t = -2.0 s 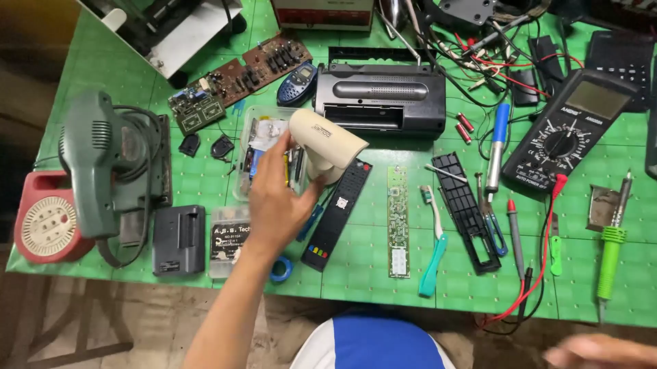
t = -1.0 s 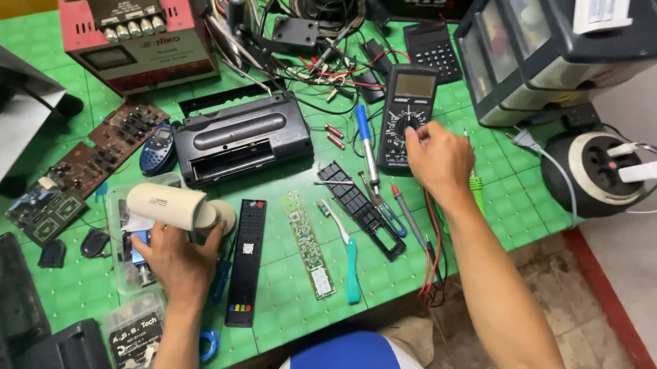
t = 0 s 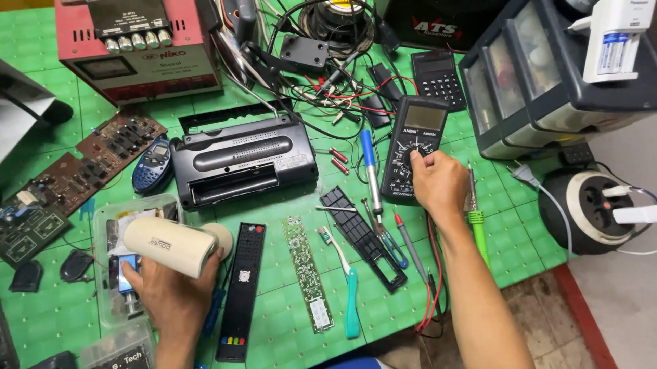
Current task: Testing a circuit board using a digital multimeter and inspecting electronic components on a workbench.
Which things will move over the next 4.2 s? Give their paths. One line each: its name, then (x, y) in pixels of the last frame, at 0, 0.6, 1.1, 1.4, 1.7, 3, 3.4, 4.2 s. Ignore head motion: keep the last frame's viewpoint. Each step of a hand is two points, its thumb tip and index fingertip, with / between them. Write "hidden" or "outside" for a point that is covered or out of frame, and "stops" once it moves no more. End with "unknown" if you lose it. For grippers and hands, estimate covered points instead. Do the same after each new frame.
left hand: (218, 257)/(172, 234) (218, 257)/(173, 235) (217, 258)/(172, 233) (218, 256)/(169, 231) (217, 257)/(174, 235) (217, 258)/(173, 232) (218, 255)/(179, 238) (213, 271)/(155, 256)
right hand: (414, 152)/(421, 172) (415, 152)/(421, 173) (414, 152)/(419, 173) (414, 152)/(420, 172) (415, 152)/(420, 171) (415, 152)/(419, 172) (449, 171)/(448, 182) (414, 256)/(421, 240)

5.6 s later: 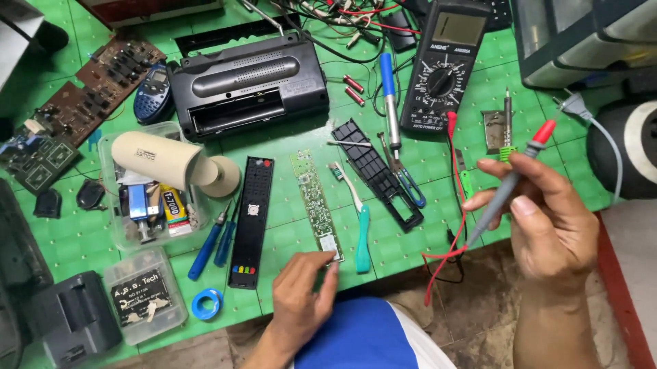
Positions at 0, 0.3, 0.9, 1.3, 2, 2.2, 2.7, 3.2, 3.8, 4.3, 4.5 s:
red and grey test probe: (510, 182) (499, 178) (531, 207) (540, 215) (372, 219) (378, 204) (396, 189) (371, 218) (362, 203) (373, 207) (371, 209)
black test probe: (454, 249) (454, 249) (450, 280) (445, 323) (272, 254) (277, 250) (265, 241) (267, 225) (268, 224) (270, 237) (267, 233)
teal and white toothbrush: (360, 213) (360, 213) (360, 213) (360, 213) (360, 213) (359, 183) (374, 168) (360, 167) stops
black remote back cover: (377, 174) (377, 174) (377, 174) (377, 174) (377, 174) (377, 174) (392, 150) (391, 155) stops
left hand: (337, 265)/(336, 259) (470, 330)/(466, 331) (473, 285)/(459, 295) (427, 350)/(456, 336) (276, 280)/(273, 259) (279, 273)/(274, 252) (258, 266)/(265, 245) (276, 233)/(267, 228) (268, 227)/(270, 217) (259, 245)/(275, 234) (262, 243)/(274, 222)
right hand: (519, 204)/(514, 159) (503, 199)/(503, 153) (528, 209)/(532, 180) (524, 178)/(533, 188) (359, 219)/(367, 211) (365, 202)/(375, 198) (375, 184)/(392, 178) (346, 208)/(347, 188) (341, 189)/(342, 170) (346, 194)/(345, 183) (344, 195)/(339, 187)

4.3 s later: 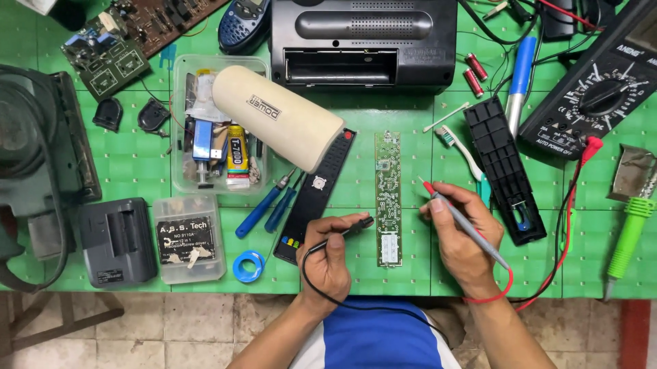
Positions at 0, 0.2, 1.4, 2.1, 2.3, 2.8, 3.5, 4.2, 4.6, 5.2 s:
red and grey test probe: (464, 223) (462, 226) (408, 246) (410, 252) stops
black test probe: (350, 230) (346, 224) (344, 216) stops
left hand: (336, 235)/(349, 224) (338, 233)/(350, 210) (340, 228)/(347, 204) (343, 226)/(349, 202) stops
right hand: (438, 200)/(437, 186) (436, 201)/(429, 188) (384, 238)/(408, 203) (385, 244)/(409, 209) (385, 245)/(409, 210) (385, 245)/(409, 210) (386, 244)/(413, 209) stops

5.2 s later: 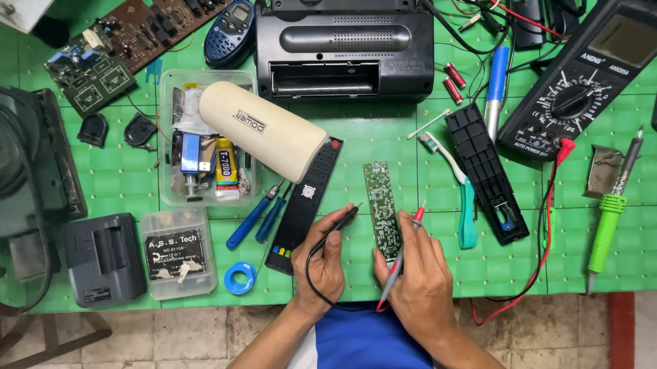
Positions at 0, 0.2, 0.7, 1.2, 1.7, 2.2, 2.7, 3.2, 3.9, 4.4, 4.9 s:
red and grey test probe: (400, 256) (396, 249) (390, 230) (470, 249) (596, 230) (573, 124) (570, 120) (571, 121) (579, 124) (581, 124) (588, 122)
narrow green circuit board: (383, 213) (379, 208) (378, 189) (382, 200) stops
right hand: (375, 248)/(402, 214) (372, 241)/(396, 207) (369, 221)/(392, 186) (447, 227)/(459, 204) (622, 174)/(612, 151) (566, 109)/(599, 105) (559, 114)/(593, 100) (563, 113)/(590, 99) (568, 107)/(587, 91) (574, 111)/(582, 90) (576, 109)/(584, 88)

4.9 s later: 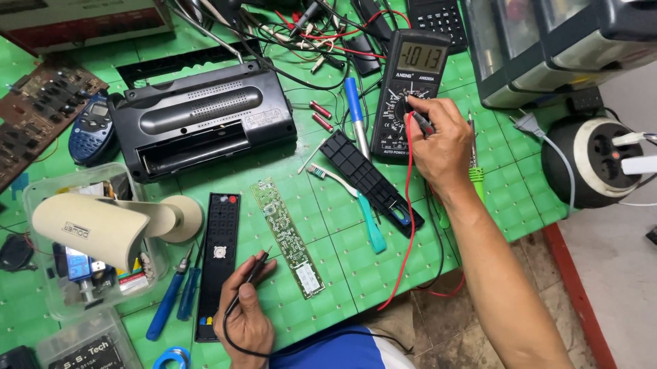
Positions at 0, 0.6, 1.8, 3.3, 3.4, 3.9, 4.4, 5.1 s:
red and grey test probe: (423, 123) (430, 118) (417, 133) (411, 97) (411, 95) (416, 90) (424, 79) (325, 102)
black test probe: (253, 273) (254, 273) (252, 274) (253, 274) (252, 275) (252, 275) (249, 278) (240, 285)
right hand: (412, 115)/(409, 99) (422, 116)/(410, 99) (420, 104)/(418, 106) (409, 105)/(433, 113) (408, 103)/(433, 112) (408, 103)/(440, 121) (406, 89)/(431, 92) (319, 117)/(343, 112)

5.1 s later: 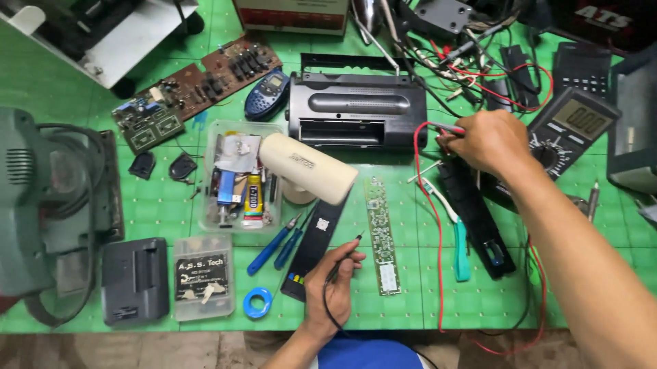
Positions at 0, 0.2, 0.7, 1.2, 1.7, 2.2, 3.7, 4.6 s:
red and grey test probe: (452, 129) (450, 135) (449, 135) (476, 206) (461, 261) (455, 261) (422, 264) (417, 273)
black test probe: (344, 256) (344, 255) (345, 253) (343, 252) (361, 254) (358, 263) (350, 275) (355, 278)
small red battery: (444, 144) (444, 143) (442, 142) (432, 179) (418, 234) (411, 247) (379, 254) (378, 262)
left hand: (348, 263)/(356, 243) (350, 262)/(357, 244) (348, 263)/(352, 238) (345, 261)/(351, 236) (362, 269)/(373, 240) (352, 271)/(369, 263) (364, 272)/(372, 256) (369, 269)/(376, 274)
right hand: (442, 140)/(464, 143) (442, 149)/(455, 145) (453, 148)/(455, 133) (456, 181)/(459, 170) (428, 240)/(428, 223) (417, 245)/(423, 234) (389, 252)/(392, 244) (383, 261)/(386, 250)

